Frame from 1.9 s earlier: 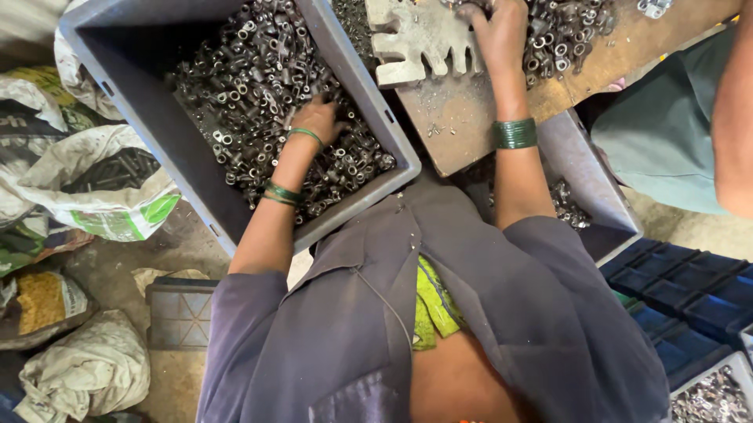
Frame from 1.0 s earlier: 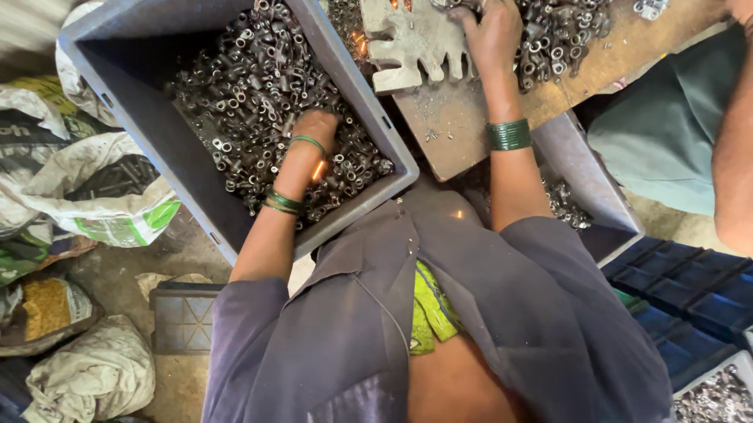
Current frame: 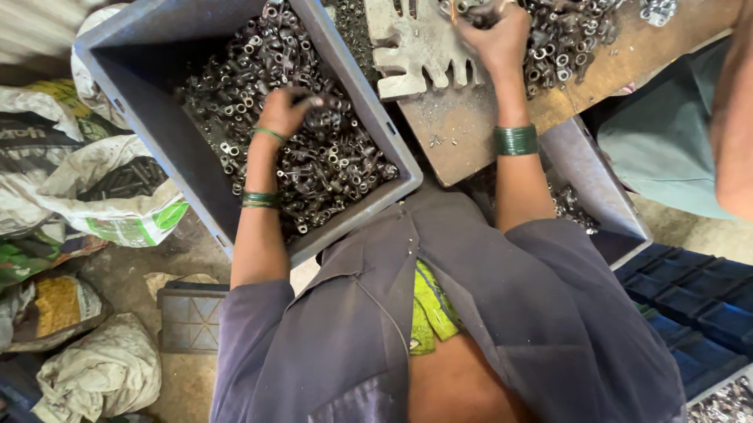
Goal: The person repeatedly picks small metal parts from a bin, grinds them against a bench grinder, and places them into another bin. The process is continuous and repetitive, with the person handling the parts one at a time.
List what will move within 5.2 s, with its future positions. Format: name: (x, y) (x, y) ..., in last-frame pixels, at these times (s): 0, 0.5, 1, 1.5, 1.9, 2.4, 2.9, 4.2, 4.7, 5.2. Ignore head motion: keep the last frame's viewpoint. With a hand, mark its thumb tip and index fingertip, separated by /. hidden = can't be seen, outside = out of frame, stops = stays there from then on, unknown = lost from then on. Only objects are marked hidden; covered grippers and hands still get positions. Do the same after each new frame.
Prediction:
small metal rocker part: (473, 13) (507, 42) hidden hidden hidden hidden hidden hidden hidden hidden
small metal rocker part: (308, 99) (341, 90) (383, 105) (476, 42) (474, 33) (467, 6) (464, 12) (476, 23) (497, 43) hidden
small metal rocker part: hidden hidden (366, 127) (364, 104) (324, 97) (320, 110) (339, 112) (342, 82) (370, 97) (395, 127)
left hand: (319, 102)/(315, 96) (320, 88)/(333, 92) (358, 101)/(375, 113) (355, 88)/(370, 100) (322, 75)/(329, 98) (312, 72)/(329, 94) (325, 78)/(345, 88) (347, 92)/(351, 76) (363, 111)/(364, 93) (376, 127)/(370, 116)
right hand: (461, 20)/(474, 16) (500, 61)/(508, 57) (398, 124)/(400, 93) (468, 29)/(472, 18) (463, 43)/(476, 36) (463, 20)/(474, 13) (460, 22)/(474, 15) (457, 22)/(469, 19) (496, 54)/(509, 48) (406, 128)/(406, 109)

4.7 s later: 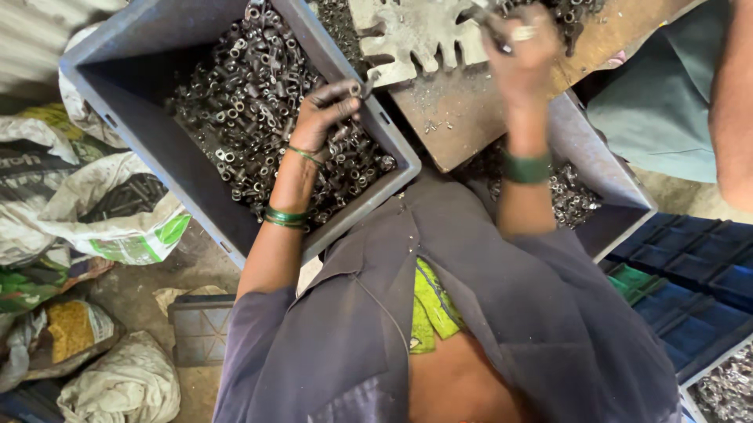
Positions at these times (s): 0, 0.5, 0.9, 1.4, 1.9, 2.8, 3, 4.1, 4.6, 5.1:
small metal rocker part: (362, 88) (391, 117) (461, 9) (459, 1) outside (467, 13) (570, 86) hidden hidden hidden
small metal rocker part: hidden hidden (338, 90) (345, 88) (351, 92) (340, 78) (360, 95) (464, 5) hidden hidden
left hand: (356, 104)/(356, 85) (370, 119)/(364, 108) (323, 88)/(320, 76) (328, 89)/(329, 72) (334, 89)/(330, 72) (328, 86)/(323, 77) (357, 104)/(342, 90) (326, 95)/(321, 86) (338, 93)/(331, 68) (335, 89)/(336, 75)
right hand: (487, 32)/(500, 25) (401, 116)/(400, 97) (449, 17)/(461, 10) (453, 1)/outside (446, 2)/outside (467, 23)/(475, 16) (531, 91)/(545, 78) (456, 2)/(470, 4) (457, 1)/(476, 9) unknown

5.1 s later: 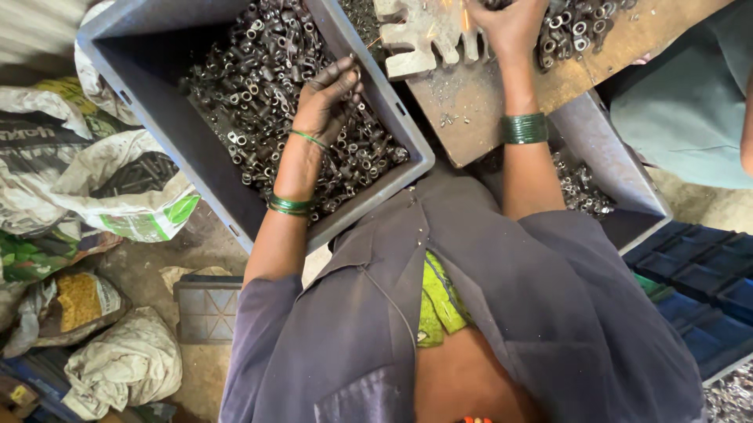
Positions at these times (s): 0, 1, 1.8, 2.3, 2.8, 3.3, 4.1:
small metal rocker part: (351, 80) (404, 109) hidden hidden outside (498, 11) hidden
left hand: (350, 76)/(351, 62) (393, 107)/(388, 95) (364, 136)/(360, 103) (358, 133)/(361, 111) (360, 129)/(370, 123) (356, 127)/(363, 121) (338, 143)/(338, 124)

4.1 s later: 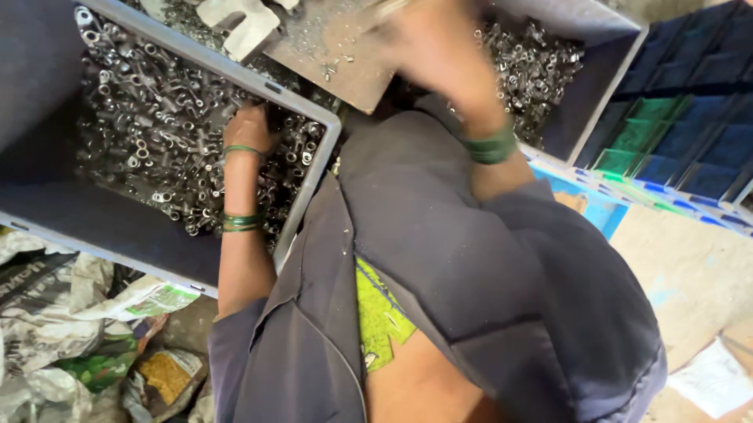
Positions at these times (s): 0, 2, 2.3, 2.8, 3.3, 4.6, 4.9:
small metal rocker part: hidden (221, 82) (214, 72) (202, 65) (211, 75) outside hidden
left hand: (275, 132)/(264, 114) (189, 70)/(199, 63) (197, 66)/(197, 52) (222, 61)/(199, 56) (235, 75)/(207, 68) (178, 96)/(125, 97) (160, 112)/(129, 106)
right hand: (382, 48)/(385, 33) outside outside outside outside outside outside

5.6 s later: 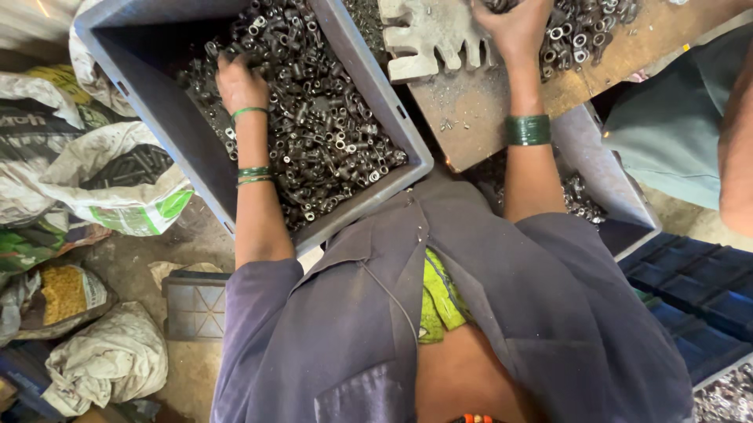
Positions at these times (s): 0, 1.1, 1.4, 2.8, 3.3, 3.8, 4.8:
small metal rocker part: (239, 56) (283, 40) (297, 44) (499, 11) (499, 11) (499, 10) (502, 4)
left hand: (255, 69)/(247, 55) (259, 37)/(277, 27) (275, 39)/(302, 36) (341, 65)/(357, 54) (333, 62)/(353, 69) (333, 57)/(349, 69) (321, 51)/(334, 63)

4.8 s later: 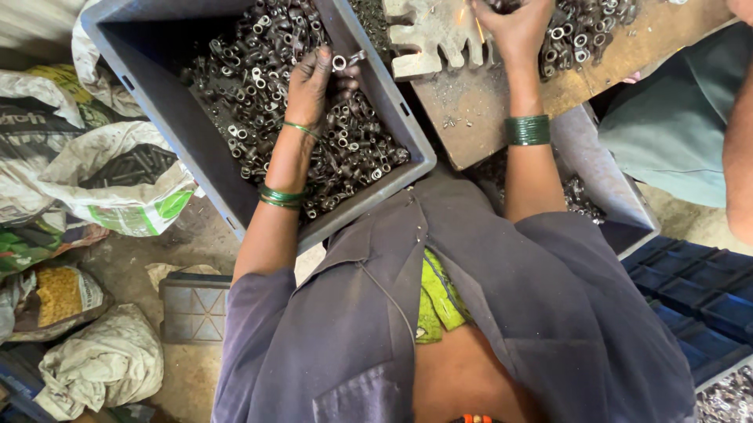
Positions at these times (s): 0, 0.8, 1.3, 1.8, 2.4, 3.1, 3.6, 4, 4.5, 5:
small metal rocker part: (346, 62) (416, 118) outside outside outside outside (500, 2) (611, 115) hidden hidden
left hand: (324, 49)/(336, 61) (410, 105)/(412, 108) (339, 118)/(320, 82) (334, 128)/(336, 124) (348, 133)/(352, 125) (341, 121)/(353, 110) (330, 118)/(334, 108) (328, 118)/(328, 112) (339, 98)/(337, 96) (397, 102)/(388, 83)
right hand: (478, 1)/(497, 1) (416, 134)/(427, 101) (485, 14)/(495, 5) outside (479, 3)/outside outside outside (575, 111)/(590, 108) (439, 105)/(438, 96) (398, 108)/(397, 74)

